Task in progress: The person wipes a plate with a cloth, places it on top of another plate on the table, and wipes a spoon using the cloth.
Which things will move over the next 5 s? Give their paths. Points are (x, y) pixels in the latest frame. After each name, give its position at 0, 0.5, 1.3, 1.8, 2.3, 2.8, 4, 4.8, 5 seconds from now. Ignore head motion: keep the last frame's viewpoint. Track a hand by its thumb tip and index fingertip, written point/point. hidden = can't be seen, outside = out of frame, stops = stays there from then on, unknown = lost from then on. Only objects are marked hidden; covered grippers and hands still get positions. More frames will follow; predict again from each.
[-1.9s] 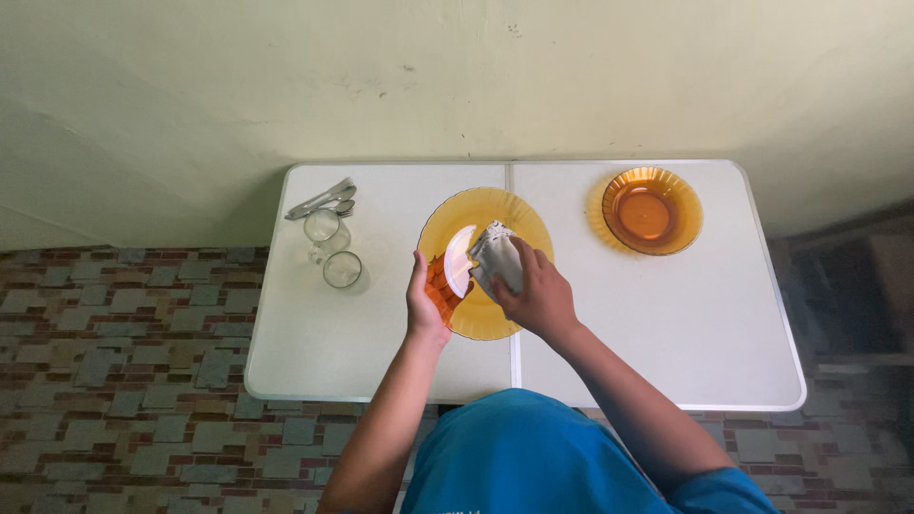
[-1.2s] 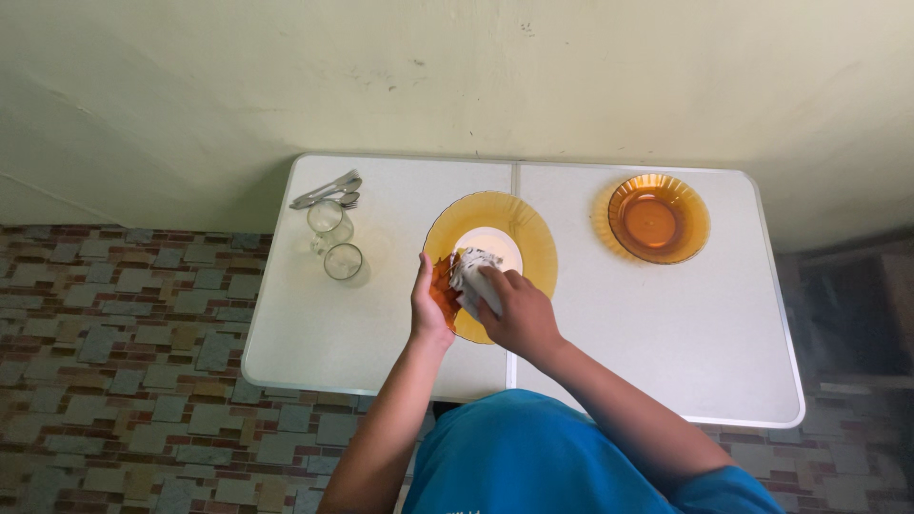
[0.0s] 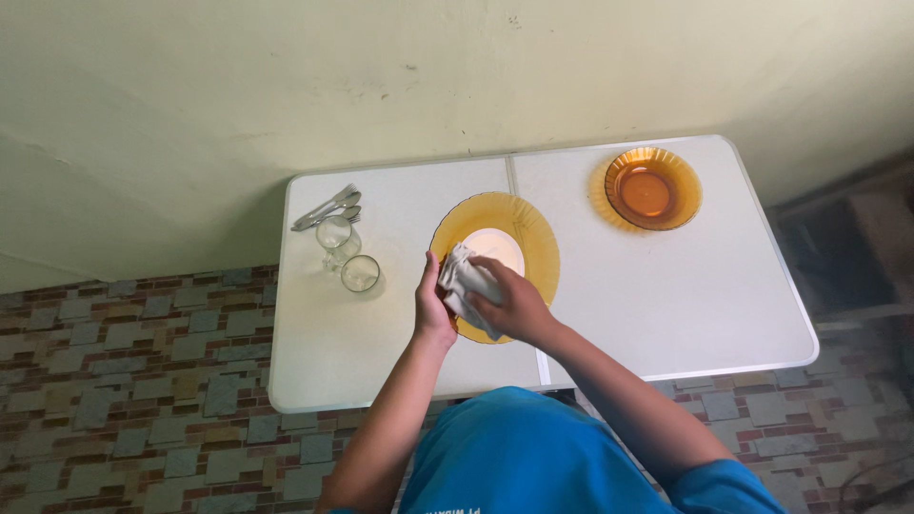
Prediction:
amber glass plate: (494, 267) (486, 266) (498, 260) (499, 248) (518, 271) (489, 264) (495, 279) (514, 257) (526, 257)
white cloth: (467, 287) (505, 275) (520, 238) (501, 283) (505, 242) (495, 292) (462, 284) (512, 287) (516, 289)
left hand: (425, 254)/(460, 251) (420, 253)/(453, 250) (434, 253)/(466, 248) (433, 246)/(468, 236) (452, 263)/(484, 258) (424, 257)/(457, 252) (426, 264)/(461, 259) (449, 251)/(480, 243) (461, 252)/(492, 247)
right hand: (470, 297)/(471, 259) (510, 295)/(513, 260) (527, 263)/(525, 224) (512, 307)/(501, 273) (502, 264)/(509, 226) (506, 316)/(496, 278) (468, 309)/(462, 267) (523, 310)/(515, 277) (522, 302)/(514, 261)

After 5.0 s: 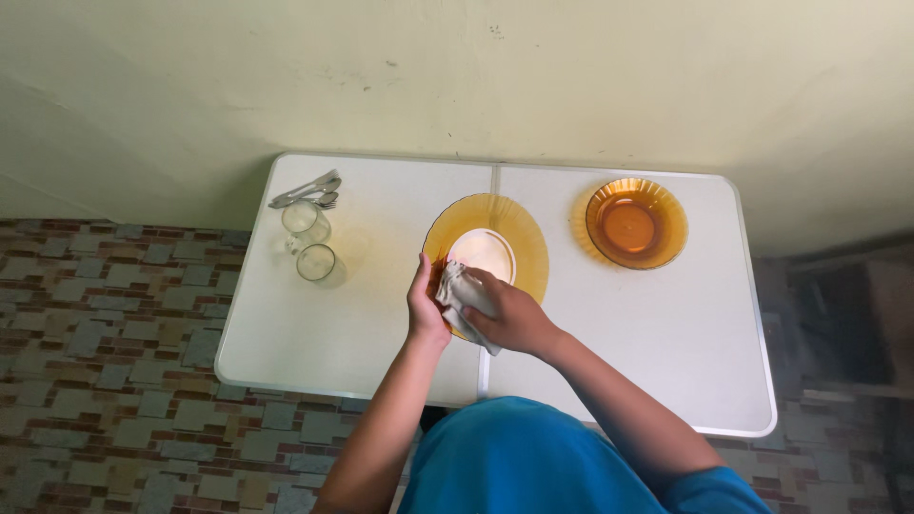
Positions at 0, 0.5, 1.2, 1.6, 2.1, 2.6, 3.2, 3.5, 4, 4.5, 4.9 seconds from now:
amber glass plate: (486, 268) (492, 268) (479, 283) (449, 271) (440, 279) (436, 274) (467, 278) (479, 272) (504, 275) (482, 274) (470, 276)
white cloth: (464, 300) (512, 273) (445, 277) (451, 278) (419, 263) (438, 284) (435, 287) (482, 280) (478, 294) (498, 266) (463, 298)
left hand: (418, 254)/(454, 253) (419, 263)/(459, 259) (408, 265)/(446, 260) (382, 251)/(421, 249) (376, 255)/(415, 253) (372, 251)/(412, 249) (401, 258)/(438, 255) (413, 254)/(451, 251) (439, 254)/(476, 252) (417, 259)/(452, 256) (405, 263)/(442, 258)
right hand: (467, 314)/(469, 270) (513, 274)/(528, 242) (451, 297)/(449, 260) (457, 299)/(461, 264) (423, 282)/(423, 245) (441, 302)/(453, 269) (438, 310)/(437, 271) (486, 299)/(492, 263) (480, 319)/(478, 282) (494, 284)/(505, 252) (467, 316)/(464, 285)

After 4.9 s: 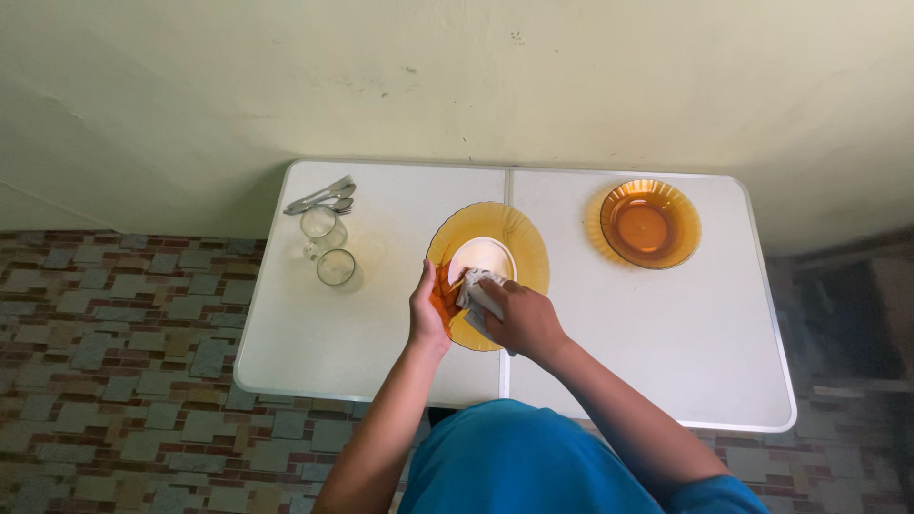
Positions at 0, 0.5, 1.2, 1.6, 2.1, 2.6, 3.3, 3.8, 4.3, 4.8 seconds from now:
amber glass plate: (487, 276) (474, 280) (453, 282) (448, 277) (461, 273) (462, 272) (465, 277) (450, 276) (458, 284) (457, 280)
white cloth: (481, 297) (487, 281) (432, 268) (468, 279) (435, 287) (468, 284) (460, 250) (456, 316) (444, 264) (469, 308)
left hand: (423, 262)/(458, 258) (411, 258)/(446, 259) (389, 259)/(425, 256) (385, 258)/(417, 255) (395, 253)/(433, 253) (395, 258)/(428, 255) (398, 259)/(431, 256) (387, 257)/(421, 256) (394, 262)/(429, 258) (395, 263)/(427, 261)
right hand: (486, 315)/(482, 284) (487, 287)/(496, 254) (431, 289)/(432, 248) (467, 293)/(477, 258) (436, 309)/(432, 272) (473, 295)/(476, 260) (463, 266)/(468, 228) (461, 325)/(467, 316) (441, 281)/(453, 242) (474, 318)/(480, 293)

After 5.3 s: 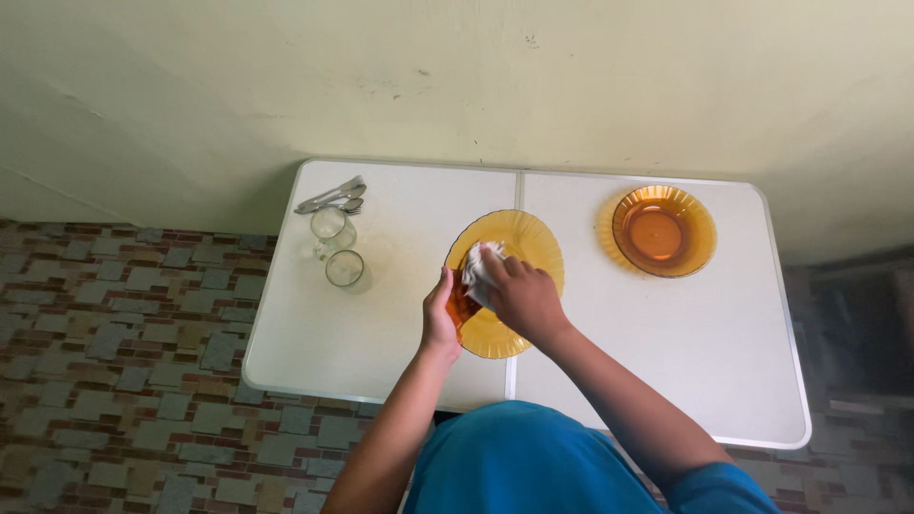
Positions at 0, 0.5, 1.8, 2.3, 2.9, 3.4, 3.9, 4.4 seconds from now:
amber glass plate: (503, 284) (508, 276) (466, 280) (454, 272) (457, 271) (490, 274) (516, 266) (579, 264)
white cloth: (480, 273) (521, 296) (508, 251) (478, 308) (537, 307) (540, 322) (568, 346) (605, 350)
left hand: (441, 268)/(471, 263) (443, 265)/(472, 261) (415, 261)/(447, 259) (406, 250)/(437, 251) (401, 252)/(437, 252) (427, 263)/(453, 259) (448, 263)/(474, 263) (514, 257)/(528, 267)
right hand: (488, 290)/(486, 247) (523, 305)/(535, 274) (506, 269)/(526, 234) (479, 311)/(482, 286) (541, 293)/(540, 283) (563, 293)/(535, 293) (568, 290)/(547, 299) (613, 302)/(597, 303)

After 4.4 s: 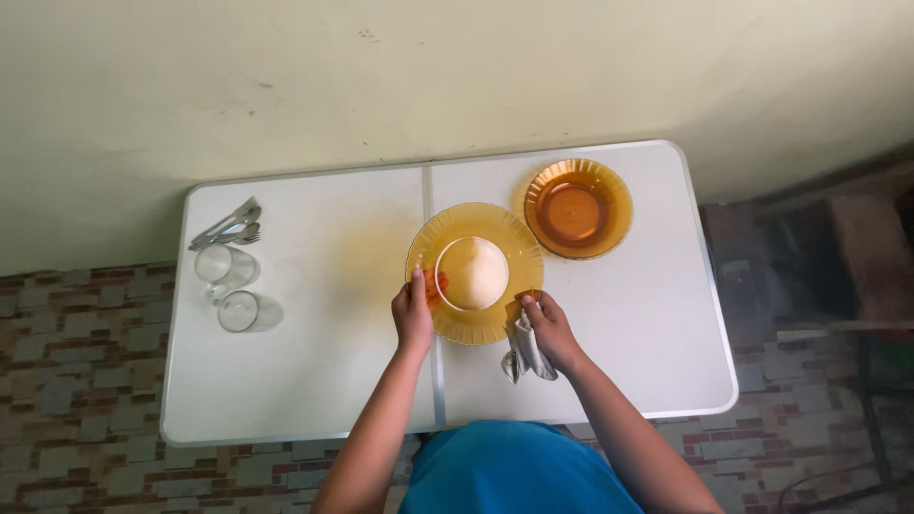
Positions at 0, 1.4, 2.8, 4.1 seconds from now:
amber glass plate: (474, 273) (563, 220) (573, 226) (573, 226)
white cloth: (526, 347) (605, 297) (485, 337) (375, 344)
left hand: (415, 271)/(437, 274) (514, 225)/(498, 242) (466, 313)/(478, 316) (365, 330)/(374, 344)
right hand: (526, 297)/(515, 299) (597, 248)/(603, 265) (482, 320)/(482, 299) (364, 334)/(375, 333)

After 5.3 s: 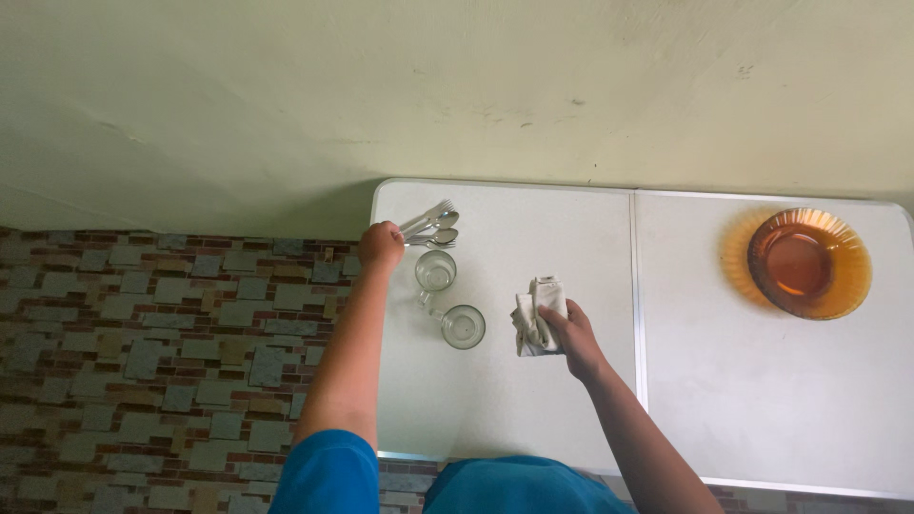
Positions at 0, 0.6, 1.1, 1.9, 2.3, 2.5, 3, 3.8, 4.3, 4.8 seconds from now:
white cloth: (540, 317) (536, 311) (540, 316) (546, 326) (548, 323) (546, 322) (546, 323) (564, 320) (665, 321) (665, 319)
metal spoon: (427, 226) (427, 226) (427, 226) (432, 221) (433, 229) (433, 229) (431, 231) (512, 272) (677, 341) (708, 345)
left hand: (402, 234)/(398, 230) (410, 245)/(410, 243) (409, 245)/(412, 242) (425, 238)/(430, 232) (430, 239)/(430, 237) (426, 241)/(431, 237) (426, 238)/(430, 233) (497, 268)/(497, 270) (609, 324)/(619, 319) (624, 326)/(631, 338)
right hand: (543, 308)/(544, 305) (540, 301)/(544, 303) (543, 307)/(546, 307) (548, 315)/(552, 316) (548, 312)/(554, 312) (547, 312)/(551, 312) (545, 313)/(549, 313) (569, 315)/(567, 309) (673, 315)/(672, 292) (670, 338)/(674, 305)

